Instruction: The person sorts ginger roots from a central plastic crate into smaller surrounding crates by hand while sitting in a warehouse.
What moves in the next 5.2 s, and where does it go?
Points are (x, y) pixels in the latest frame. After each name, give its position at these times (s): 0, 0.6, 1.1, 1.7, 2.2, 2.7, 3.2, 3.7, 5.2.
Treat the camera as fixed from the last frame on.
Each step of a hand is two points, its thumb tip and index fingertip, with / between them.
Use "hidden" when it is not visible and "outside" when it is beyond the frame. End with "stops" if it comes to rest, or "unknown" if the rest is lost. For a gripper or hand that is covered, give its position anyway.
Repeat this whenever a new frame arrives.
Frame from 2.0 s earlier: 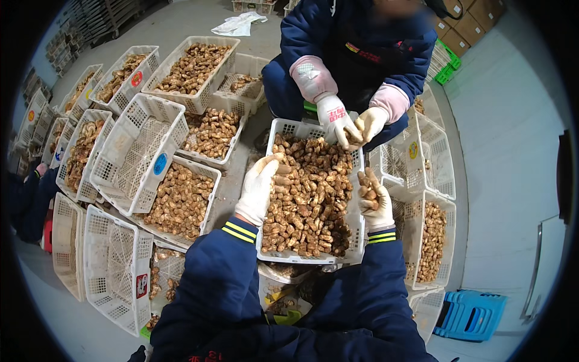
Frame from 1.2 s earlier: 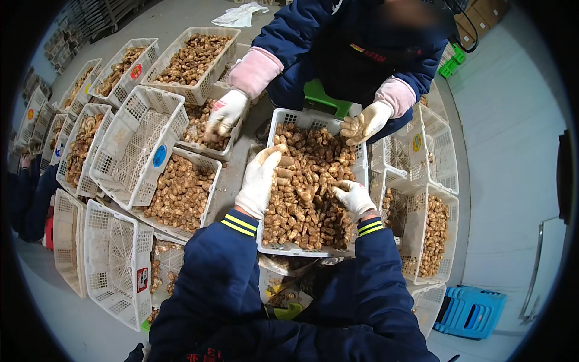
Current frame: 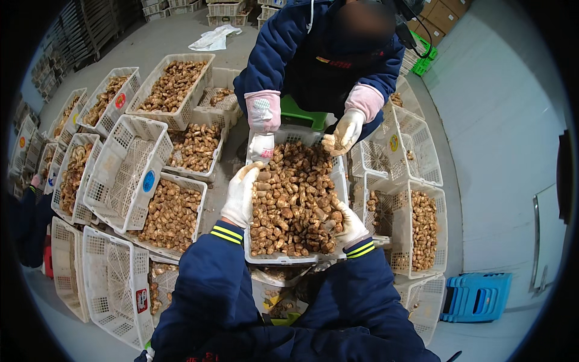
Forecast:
bunch of brown ginger roots: (262, 181) (292, 206) (305, 213) (159, 196) (253, 199) (245, 192) (252, 193) (255, 192) (247, 188)
handful of small ginger roots: (334, 217) (313, 215) (320, 205) (421, 215) hidden hidden hidden hidden hidden
left hand: (255, 169)/(262, 165) (300, 212)/(298, 202) (313, 217)/(302, 195) (170, 195)/(150, 177) (249, 188)/(252, 180) (240, 180)/(246, 174) (245, 181)/(251, 175) (250, 181)/(255, 176) (242, 178)/(246, 173)
right hand: (337, 200)/(328, 197) (319, 205)/(306, 203) (326, 196)/(317, 192) (427, 215)/(421, 208) (311, 236)/(312, 227) (301, 218)/(307, 198) (298, 210)/(294, 198) (287, 218)/(282, 203) (295, 200)/(295, 195)

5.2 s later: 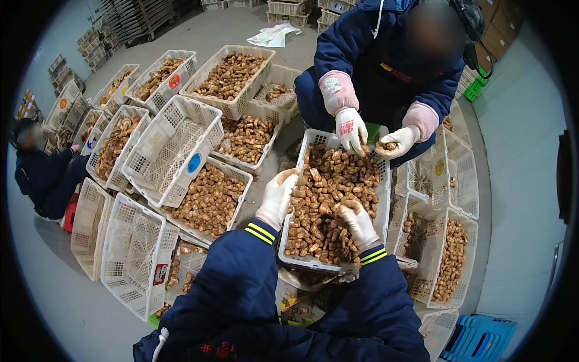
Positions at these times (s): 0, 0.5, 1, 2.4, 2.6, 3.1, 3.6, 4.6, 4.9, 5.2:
bunch of brown ginger roots: (297, 186) (308, 199) (318, 211) (327, 210) stops
small brown ginger root: (340, 209) (325, 211) (333, 202) hidden hidden hidden hidden hidden hidden hidden
left hand: (294, 175)/(299, 171) (313, 193)/(314, 194) (325, 204)/(318, 215) (329, 221)/(321, 214) (328, 219)/(321, 212) (326, 220)/(323, 203) (325, 216)/(326, 197) (328, 216)/(322, 206) (330, 217)/(324, 204) (325, 218)/(318, 209)
right hand: (341, 206)/(341, 202) (322, 215)/(320, 202) (334, 208)/(332, 190) (336, 203)/(334, 196) (339, 201)/(336, 194) (337, 200)/(335, 195) (338, 200)/(336, 195) (337, 202)/(335, 197) stops

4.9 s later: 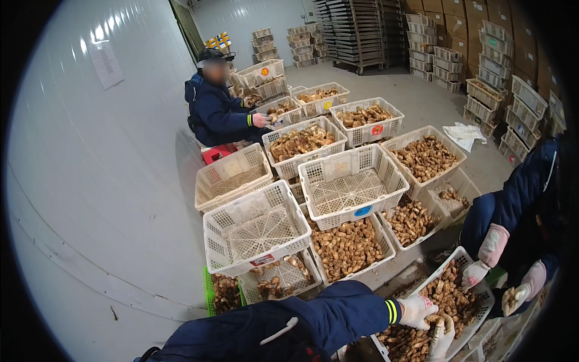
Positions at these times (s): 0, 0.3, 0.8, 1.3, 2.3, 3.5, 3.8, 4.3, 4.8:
bunch of brown ginger roots: (432, 318) (429, 316) (421, 322) (424, 312) (425, 317) (430, 306) (436, 295) (438, 293) (436, 289)
small brown ginger root: hidden hidden (430, 325) (468, 347) hidden hidden hidden hidden hidden
left hand: (426, 325)/(430, 312) (422, 324)/(423, 313) (419, 330)/(419, 318) (425, 317)/(429, 305) (428, 316)/(423, 312) (430, 315)/(430, 307) (437, 300)/(429, 301) (440, 297)/(434, 293) (438, 296)/(437, 285)
right hand: (442, 318)/(442, 313) (440, 318)/(440, 313) (430, 325)/(433, 318) (479, 344)/(470, 348) (444, 326)/(444, 321) (439, 310)/(438, 306) (384, 345)/(393, 333) (396, 328)/(402, 320) (417, 328)/(423, 321)

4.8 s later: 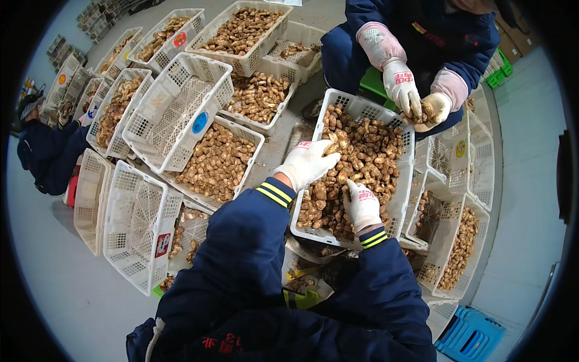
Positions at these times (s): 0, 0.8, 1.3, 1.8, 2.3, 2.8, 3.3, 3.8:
bunch of brown ginger roots: (331, 148) (340, 162) (307, 124) (311, 137) (315, 138) (323, 138) (332, 143) (339, 161)
handful of brown ginger roots: hidden (338, 185) (374, 169) (342, 194) (335, 195) (328, 196) (321, 196) (355, 166)
left hand: (338, 155)/(330, 143) (348, 163)/(342, 170) (309, 121)/(314, 120) (308, 119)/(313, 118) (311, 120)/(318, 119) (318, 123)/(324, 121) (337, 145)/(337, 138) (346, 173)/(342, 146)
right hand: (346, 193)/(347, 183) (344, 184)/(350, 163) (371, 173)/(370, 162) (338, 200)/(342, 190) (316, 200)/(320, 171) (324, 210)/(324, 192) (318, 201)/(328, 187) (362, 160)/(342, 165)

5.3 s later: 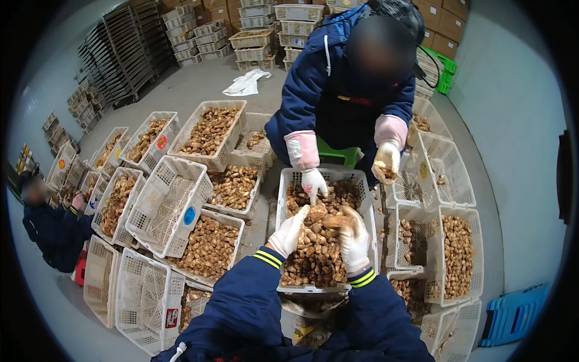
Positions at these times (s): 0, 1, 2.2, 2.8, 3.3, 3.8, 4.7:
bunch of brown ginger roots: (313, 219) (317, 226) (322, 227) (293, 248) (279, 247) hidden hidden
handful of brown ginger roots: (337, 222) (338, 224) (329, 235) (417, 302) hidden hidden hidden
left hand: (308, 210)/(316, 212) (315, 221)/(321, 217) (317, 237)/(329, 213) (295, 246)/(297, 235) (279, 238)/(282, 230) (210, 321)/(206, 318) outside/(210, 361)
right hand: (345, 219)/(345, 210) (348, 213)/(335, 207) (324, 229)/(317, 226) (425, 294)/(422, 289) (416, 305)/(413, 301) (392, 340)/(397, 329) (370, 321)/(373, 314)

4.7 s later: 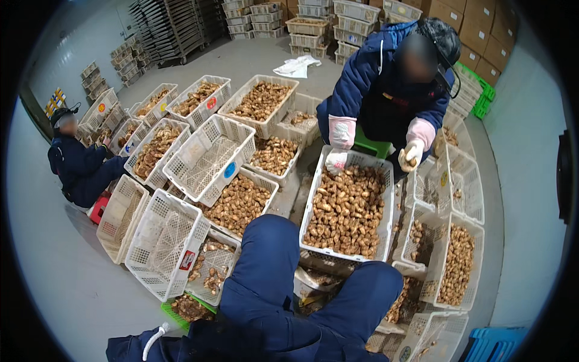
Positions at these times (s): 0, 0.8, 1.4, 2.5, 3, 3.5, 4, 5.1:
bunch of brown ginger roots: hidden hidden (358, 234) (312, 217) (321, 204) (318, 198) (309, 187) (311, 177)
left hand: (216, 307)/(213, 307) (216, 257)/(212, 251) (362, 240)/(364, 225) (313, 207)/(318, 203) (315, 186)/(328, 193) (314, 185)/(323, 187) (304, 174)/(310, 174) (304, 165)/(309, 164)
right hand: (371, 299)/(375, 295) (392, 318)/(397, 315) (380, 233)/(377, 222) (392, 334)/(394, 337) (373, 245)/(380, 243) (374, 244)/(378, 241) (343, 230)/(344, 220) (348, 222)/(351, 212)

